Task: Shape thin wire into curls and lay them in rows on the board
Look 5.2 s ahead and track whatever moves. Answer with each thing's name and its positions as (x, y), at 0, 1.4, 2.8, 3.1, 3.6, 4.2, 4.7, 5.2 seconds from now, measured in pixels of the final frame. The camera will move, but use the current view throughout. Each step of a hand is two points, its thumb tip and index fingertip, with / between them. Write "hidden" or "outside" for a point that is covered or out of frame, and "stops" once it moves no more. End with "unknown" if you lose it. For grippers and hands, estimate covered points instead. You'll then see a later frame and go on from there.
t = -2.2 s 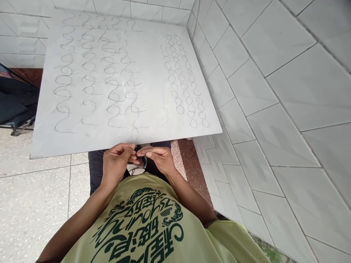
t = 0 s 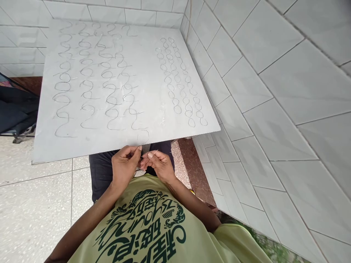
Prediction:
thin curled wire: (144, 142) (143, 156) (144, 157) (145, 156) (143, 157) (143, 158) (147, 148) (142, 148)
left hand: (142, 149)/(143, 153) (130, 151)/(137, 143) (141, 157)/(142, 148) (130, 146)/(140, 142) (130, 141)/(140, 150) (131, 138)/(141, 146) (132, 136)/(141, 140) (139, 145)/(138, 137)
right hand: (150, 155)/(143, 158) (155, 152)/(150, 161) (153, 152)/(148, 161) (158, 151)/(153, 160) (158, 153)/(154, 162) (155, 153)/(151, 163) (164, 151)/(160, 160) (160, 151)/(156, 160)

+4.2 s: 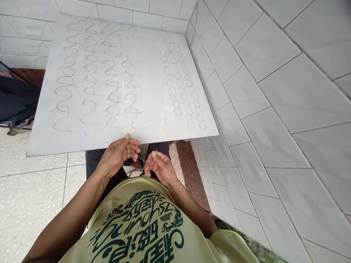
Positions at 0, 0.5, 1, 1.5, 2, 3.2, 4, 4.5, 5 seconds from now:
thin curled wire: (141, 156) (146, 147) (141, 147) (142, 148) (144, 149) (139, 151) (138, 150) (138, 148) (139, 155)
left hand: (131, 135)/(140, 144) (132, 133)/(141, 139) (138, 142)/(138, 135) (143, 151)/(147, 148) (140, 153)/(142, 152) (138, 152)/(140, 153) (146, 156)/(144, 163) (145, 156)/(142, 162) (137, 141)/(137, 147)
right hand: (154, 152)/(149, 162) (163, 150)/(158, 159) (159, 150)/(154, 159) (158, 149)/(152, 157) (154, 150)/(148, 158) (148, 159)/(146, 160) (147, 153)/(146, 161) (146, 152)/(145, 161) (147, 153)/(149, 162)

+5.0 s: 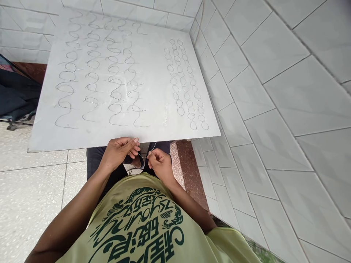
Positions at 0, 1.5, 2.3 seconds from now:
thin curled wire: (141, 153) (144, 148) (149, 132)
left hand: (140, 139)/(140, 145) (134, 140)/(133, 136) (143, 146)/(145, 149)
right hand: (149, 152)/(151, 161) (156, 149)/(154, 157) (161, 135)/(157, 141)

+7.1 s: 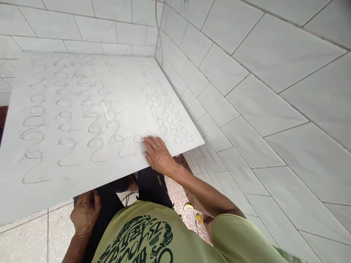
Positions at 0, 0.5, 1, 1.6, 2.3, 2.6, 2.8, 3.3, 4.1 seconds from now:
thin curled wire: (139, 141) (142, 144) (148, 153) (141, 184) (129, 173) (123, 175) (127, 176) (121, 175) (125, 184)
left hand: (96, 192)/(94, 192) (96, 192)/(93, 193) (98, 193)/(96, 193) (125, 192)/(133, 186) (128, 189)/(130, 182) (126, 191)/(127, 185) (127, 192)/(128, 187) (124, 188)/(124, 186) (122, 184)/(123, 183)
right hand: (146, 153)/(141, 142) (148, 167)/(144, 154) (158, 169)/(151, 166) (149, 181)/(143, 176) (132, 185)/(141, 188) (128, 184)/(136, 186) (129, 181)/(134, 186) (132, 173)/(132, 182) (129, 183)/(131, 187)

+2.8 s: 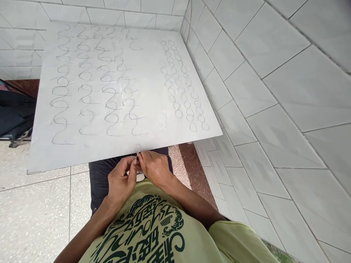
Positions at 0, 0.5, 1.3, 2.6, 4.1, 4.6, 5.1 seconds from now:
thin curled wire: (138, 151) (132, 149) (135, 157) (135, 156) (138, 162) (140, 156) (140, 157)
left hand: (136, 164)/(138, 161) (134, 160)/(134, 159) (132, 156)/(133, 156) (128, 154)/(132, 151) (123, 148)/(129, 149) (140, 161)/(141, 161) (142, 158)/(141, 159)
right hand: (139, 156)/(143, 162) (143, 149)/(141, 157) (139, 157)/(140, 162) (143, 159)/(140, 165) (151, 163)/(146, 169) (152, 160)/(146, 164) (150, 155)/(149, 161)

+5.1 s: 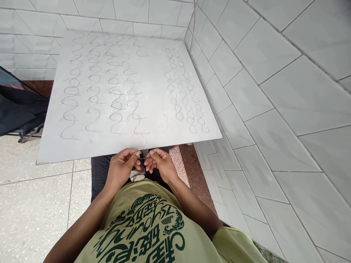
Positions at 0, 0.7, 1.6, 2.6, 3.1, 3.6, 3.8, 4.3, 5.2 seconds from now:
thin curled wire: (141, 152) (142, 151) (159, 113) (143, 69) (137, 62) (141, 59) stops
thin curled wire: (168, 76) (168, 76) (168, 76) hidden hidden hidden (177, 61) (154, 78) (164, 134)
left hand: (142, 154)/(141, 155) (139, 151)/(139, 151) (121, 165)/(123, 163) (108, 163)/(110, 164) unknown
right hand: (150, 151)/(149, 157) (150, 152)/(150, 157) (163, 111)/(164, 116) (147, 67)/(147, 67) (142, 60)/(143, 61) (166, 57)/(165, 60) (178, 60)/(174, 62) (152, 83)/(152, 81) (170, 150)/(163, 143)

